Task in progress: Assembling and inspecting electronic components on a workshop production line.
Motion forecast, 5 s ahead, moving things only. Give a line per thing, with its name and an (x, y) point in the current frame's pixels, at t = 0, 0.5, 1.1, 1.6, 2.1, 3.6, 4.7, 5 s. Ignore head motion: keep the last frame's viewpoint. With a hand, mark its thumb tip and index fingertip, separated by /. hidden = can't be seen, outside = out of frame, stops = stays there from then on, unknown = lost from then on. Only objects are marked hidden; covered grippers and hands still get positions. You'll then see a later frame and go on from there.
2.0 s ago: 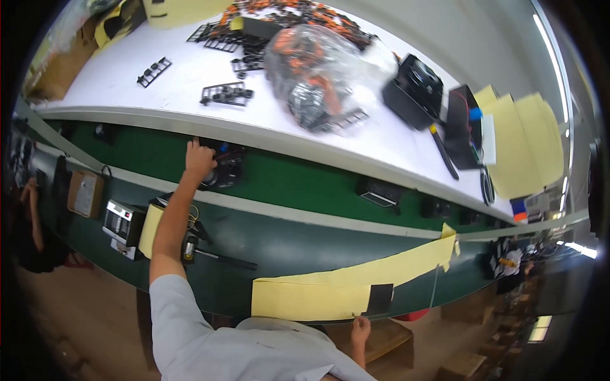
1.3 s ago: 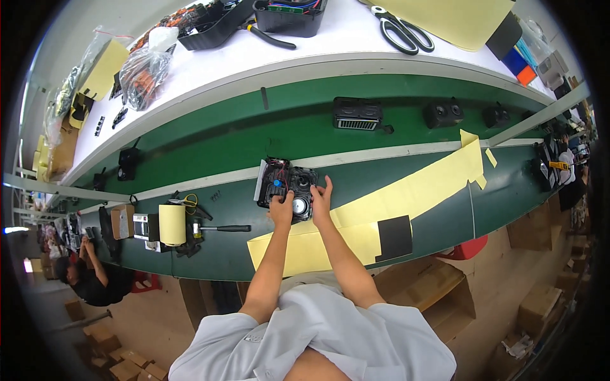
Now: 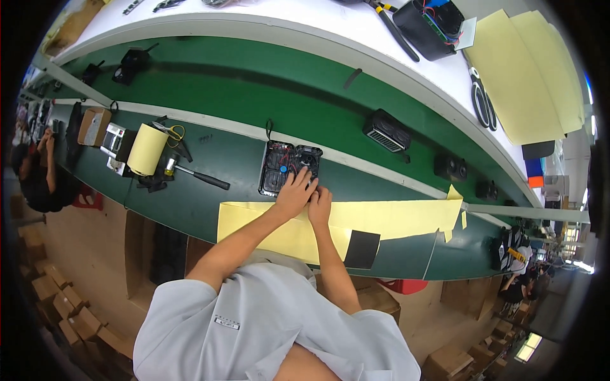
black two-part speaker housing: (290, 170) (293, 169) (294, 171) (301, 168) (288, 164) (281, 165) (295, 181) (283, 177)
left hand: (307, 194)/(313, 176) (305, 194)/(313, 162) (281, 172)/(292, 158) (284, 170)/(287, 160) (280, 163)/(280, 156) (264, 153)/(269, 147) (281, 156)/(279, 157) (269, 152)/(268, 156)
right hand: (312, 191)/(319, 185) (321, 172)/(308, 166) (308, 173)/(310, 163) (313, 168)/(320, 159) (290, 173)/(308, 151) (281, 174)/(286, 149) (289, 170)/(304, 154) (286, 165)/(297, 155)

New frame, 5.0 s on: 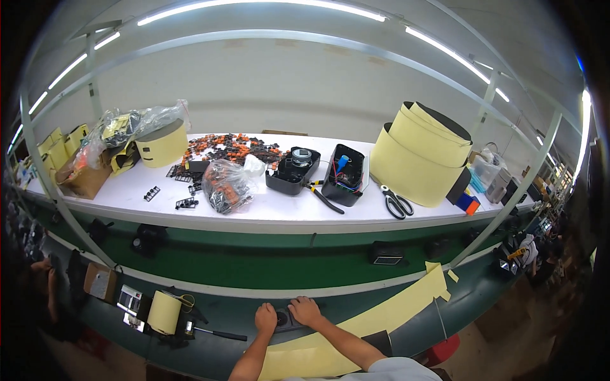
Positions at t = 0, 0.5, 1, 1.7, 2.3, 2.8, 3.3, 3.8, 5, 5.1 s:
black two-part speaker housing: (288, 319) (290, 314) (297, 321) (305, 254) (324, 252) stops
black two-part speaker housing: (148, 238) (148, 238) (148, 238) (148, 238) (148, 238) (148, 238) (148, 238) (148, 238) (206, 263) (213, 266)
left hand: (270, 304)/(269, 308) (277, 308)/(275, 311) (281, 315)/(277, 317) (266, 352)/(261, 348) (298, 360)/(291, 347) (303, 357)/(292, 346) (313, 359)/(305, 347) (300, 329)/(299, 332) (228, 283)/(225, 281) (237, 290)/(233, 289)
right hand: (287, 311)/(293, 301) (290, 327)/(294, 305) (295, 329)/(285, 313) (299, 272)/(294, 254) (351, 357)/(354, 341) (368, 366)/(361, 361) (370, 367)/(371, 365) (390, 343)/(395, 335) (313, 330)/(316, 331) (309, 327)/(311, 328)

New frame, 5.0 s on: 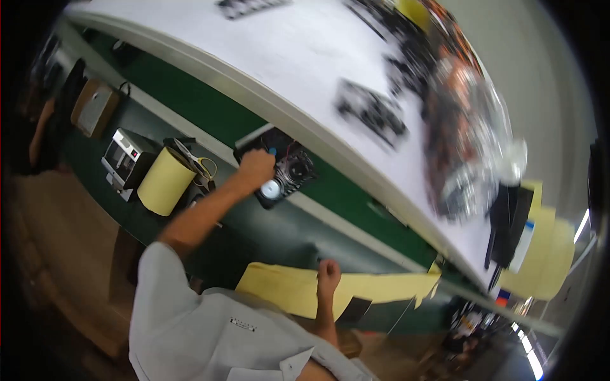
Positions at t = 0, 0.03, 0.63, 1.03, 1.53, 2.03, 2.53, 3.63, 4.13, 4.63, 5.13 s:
black two-part speaker housing: (276, 167) (282, 175) (311, 231) (311, 229) (310, 231) (317, 233) (324, 238) (321, 238) (312, 238) stops
left hand: (268, 161)/(265, 156) (275, 176)/(270, 171) (306, 228)/(297, 228) (304, 227)/(295, 226) (309, 239)/(303, 229) (306, 253)/(327, 245) (298, 226)/(291, 203) (309, 216)/(313, 214) (306, 219)/(304, 208) (303, 220)/(300, 209) (300, 208)/(303, 204)
right hand: (324, 265)/(325, 266) (323, 260)/(323, 262) (315, 246)/(327, 240) (310, 243)/(322, 238) (323, 256)/(324, 251) (325, 245)/(325, 242) (344, 237)/(333, 230) (322, 227)/(342, 212) (306, 235)/(334, 215) (301, 235)/(331, 214) (305, 226)/(321, 206)

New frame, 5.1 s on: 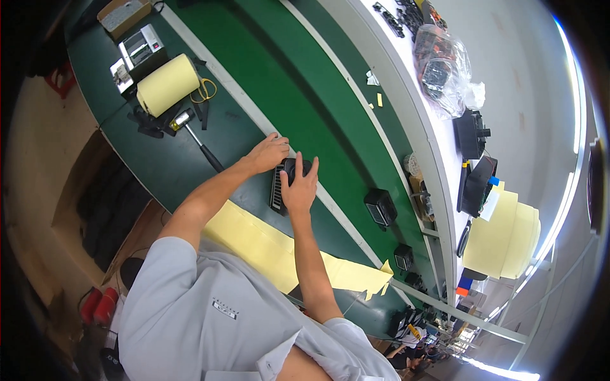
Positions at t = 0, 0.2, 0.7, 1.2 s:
black two-part speaker housing: (290, 184) (290, 193) (282, 197) (283, 200)
left hand: (281, 159)/(284, 156) (292, 160)/(290, 154) (285, 171)/(278, 170) (283, 172)/(278, 171)
right hand: (284, 172)/(305, 154) (310, 177)/(322, 176) (287, 199)/(297, 191) (286, 196)/(295, 184)

